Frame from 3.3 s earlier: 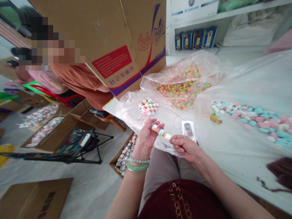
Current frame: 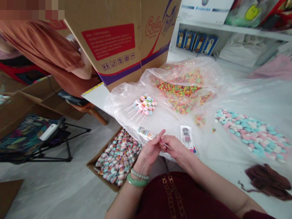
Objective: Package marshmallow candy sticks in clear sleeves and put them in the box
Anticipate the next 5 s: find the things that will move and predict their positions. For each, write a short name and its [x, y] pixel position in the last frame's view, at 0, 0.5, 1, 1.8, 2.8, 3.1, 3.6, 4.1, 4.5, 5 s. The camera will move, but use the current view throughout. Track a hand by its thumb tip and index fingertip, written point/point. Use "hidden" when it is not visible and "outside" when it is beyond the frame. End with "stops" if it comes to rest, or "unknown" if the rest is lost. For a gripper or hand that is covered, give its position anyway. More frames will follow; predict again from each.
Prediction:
marshmallow candy stick: [147, 134] [165, 126] [153, 129] [153, 131] [158, 132] [160, 131] [166, 177] [149, 130] [132, 170] [127, 153]
clear printed sleeve: [146, 134] [165, 125] [154, 128] [153, 131] [159, 131] [160, 131] [167, 178] [149, 130] [133, 170] [127, 153]
gold twist tie: hidden hidden hidden [179, 120] [154, 140] [153, 139] [150, 169] [140, 143] [138, 166] hidden
left hand: [160, 136]/[165, 132] [162, 138]/[164, 143] [151, 137]/[152, 143] [152, 141]/[153, 144] [156, 140]/[156, 147] [157, 140]/[156, 147] [150, 173]/[146, 176] [135, 146]/[139, 145] [134, 181]/[139, 174] [124, 154]/[129, 153]
right hand: [159, 138]/[159, 143] [160, 130]/[161, 129] [178, 117]/[176, 118] [177, 124]/[175, 125] [160, 142]/[159, 138] [157, 144]/[157, 143] [153, 173]/[155, 175] [138, 144]/[141, 151] [140, 166]/[145, 166] [148, 168]/[151, 172]

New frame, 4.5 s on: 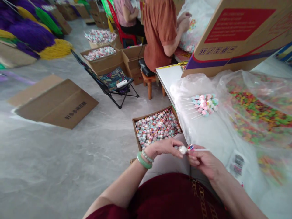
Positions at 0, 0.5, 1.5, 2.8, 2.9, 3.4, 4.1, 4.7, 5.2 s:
marshmallow candy stick: [180, 148] [168, 130] hidden hidden hidden hidden hidden hidden hidden
clear printed sleeve: [181, 149] [168, 130] hidden hidden hidden hidden hidden hidden hidden
marshmallow candy stick: hidden hidden hidden hidden hidden hidden [205, 106] [218, 110] [245, 128]
clear printed sleeve: [237, 167] [237, 167] [237, 167] [220, 151] [214, 147] [210, 148] [191, 116] [206, 126] [207, 129]
clear printed sleeve: hidden hidden hidden [221, 153] [216, 150] [219, 153] [233, 159] stops
left hand: [183, 158]/[186, 156] [166, 129]/[169, 131] [174, 134]/[175, 134] [231, 151]/[230, 152] [226, 146]/[223, 146] [219, 146]/[213, 148] [193, 108]/[192, 112] [203, 128]/[206, 128] [213, 131]/[208, 129]
right hand: [189, 151]/[191, 154] [186, 157]/[188, 162] [246, 165]/[245, 166] [230, 153]/[230, 151] [221, 148]/[221, 145] [228, 151]/[223, 154] [203, 118]/[200, 115] [212, 121]/[208, 119] [232, 140]/[230, 139]

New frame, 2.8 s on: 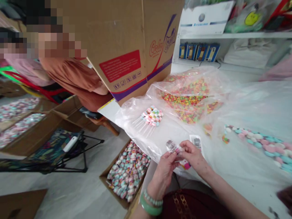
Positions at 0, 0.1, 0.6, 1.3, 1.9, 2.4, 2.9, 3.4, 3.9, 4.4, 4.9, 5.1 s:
marshmallow candy stick: hidden hidden hidden [148, 124] [157, 122] [174, 128] [162, 138] [163, 135] [158, 138] [158, 139] [166, 144] [164, 147]
clear printed sleeve: [177, 154] [173, 154] [172, 155] [146, 138] [158, 140] [157, 144] [158, 145] [159, 145] [158, 143] [159, 147] [147, 141] [145, 141]
clear printed sleeve: [179, 155] [175, 155] [181, 152] [195, 149] stops
left hand: [177, 152]/[180, 151] [173, 150]/[175, 150] [172, 152]/[172, 155] [142, 132]/[145, 134] [155, 145]/[158, 142] [157, 146]/[156, 145] [164, 144]/[164, 143] [161, 142]/[163, 142] [162, 142]/[162, 146] [160, 141]/[161, 141] [145, 138]/[147, 139] [144, 138]/[146, 139]
right hand: [180, 153]/[180, 150] [174, 152]/[174, 149] [183, 148]/[183, 152] [151, 136]/[150, 133] [156, 135]/[154, 135] [173, 143]/[172, 142] [167, 153]/[168, 155] [167, 149]/[169, 151] [165, 151]/[165, 152] [165, 151]/[166, 153] [176, 153]/[176, 156] [175, 156]/[175, 159]

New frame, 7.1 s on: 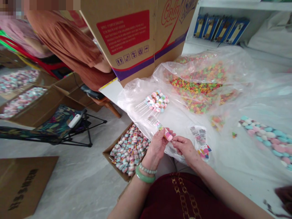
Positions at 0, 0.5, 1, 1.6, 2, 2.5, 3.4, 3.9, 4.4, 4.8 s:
left hand: [164, 128]/[168, 130] [164, 129]/[169, 131] [163, 127]/[164, 128] [163, 129]/[163, 129] [163, 129]/[164, 130] [157, 127]/[159, 128] [167, 129]/[169, 130] [153, 125]/[155, 124] [150, 122]/[152, 122] [158, 123]/[161, 123]

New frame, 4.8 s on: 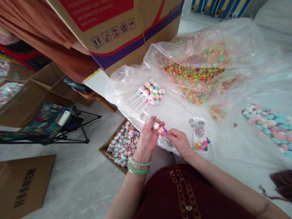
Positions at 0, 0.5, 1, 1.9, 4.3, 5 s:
marshmallow candy stick: [156, 126] [153, 121] [152, 126] [160, 124] [256, 164] [214, 138]
clear printed sleeve: [152, 123] [153, 120] [151, 125] [160, 123] [257, 162] [215, 137]
packet of gold twist ties: hidden hidden hidden outside outside [289, 208]
left hand: [152, 119]/[155, 118] [161, 123]/[161, 123] [164, 131]/[164, 133] [172, 138]/[170, 140] [259, 178]/[242, 176] [213, 154]/[213, 154]
right hand: [167, 135]/[166, 138] [170, 134]/[168, 126] [170, 141]/[166, 142] [173, 139]/[174, 137] outside [238, 161]/[231, 149]

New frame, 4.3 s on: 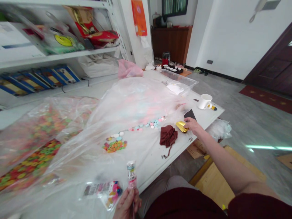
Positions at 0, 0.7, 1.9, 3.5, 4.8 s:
marshmallow candy stick: [132, 176] [85, 216] outside outside outside
clear printed sleeve: [131, 175] [84, 214] outside outside outside
packet of gold twist ties: [182, 127] outside outside outside outside
left hand: [135, 188]/[136, 194] outside outside outside outside
right hand: [184, 126]/[183, 121] [104, 211]/[99, 205] outside outside outside

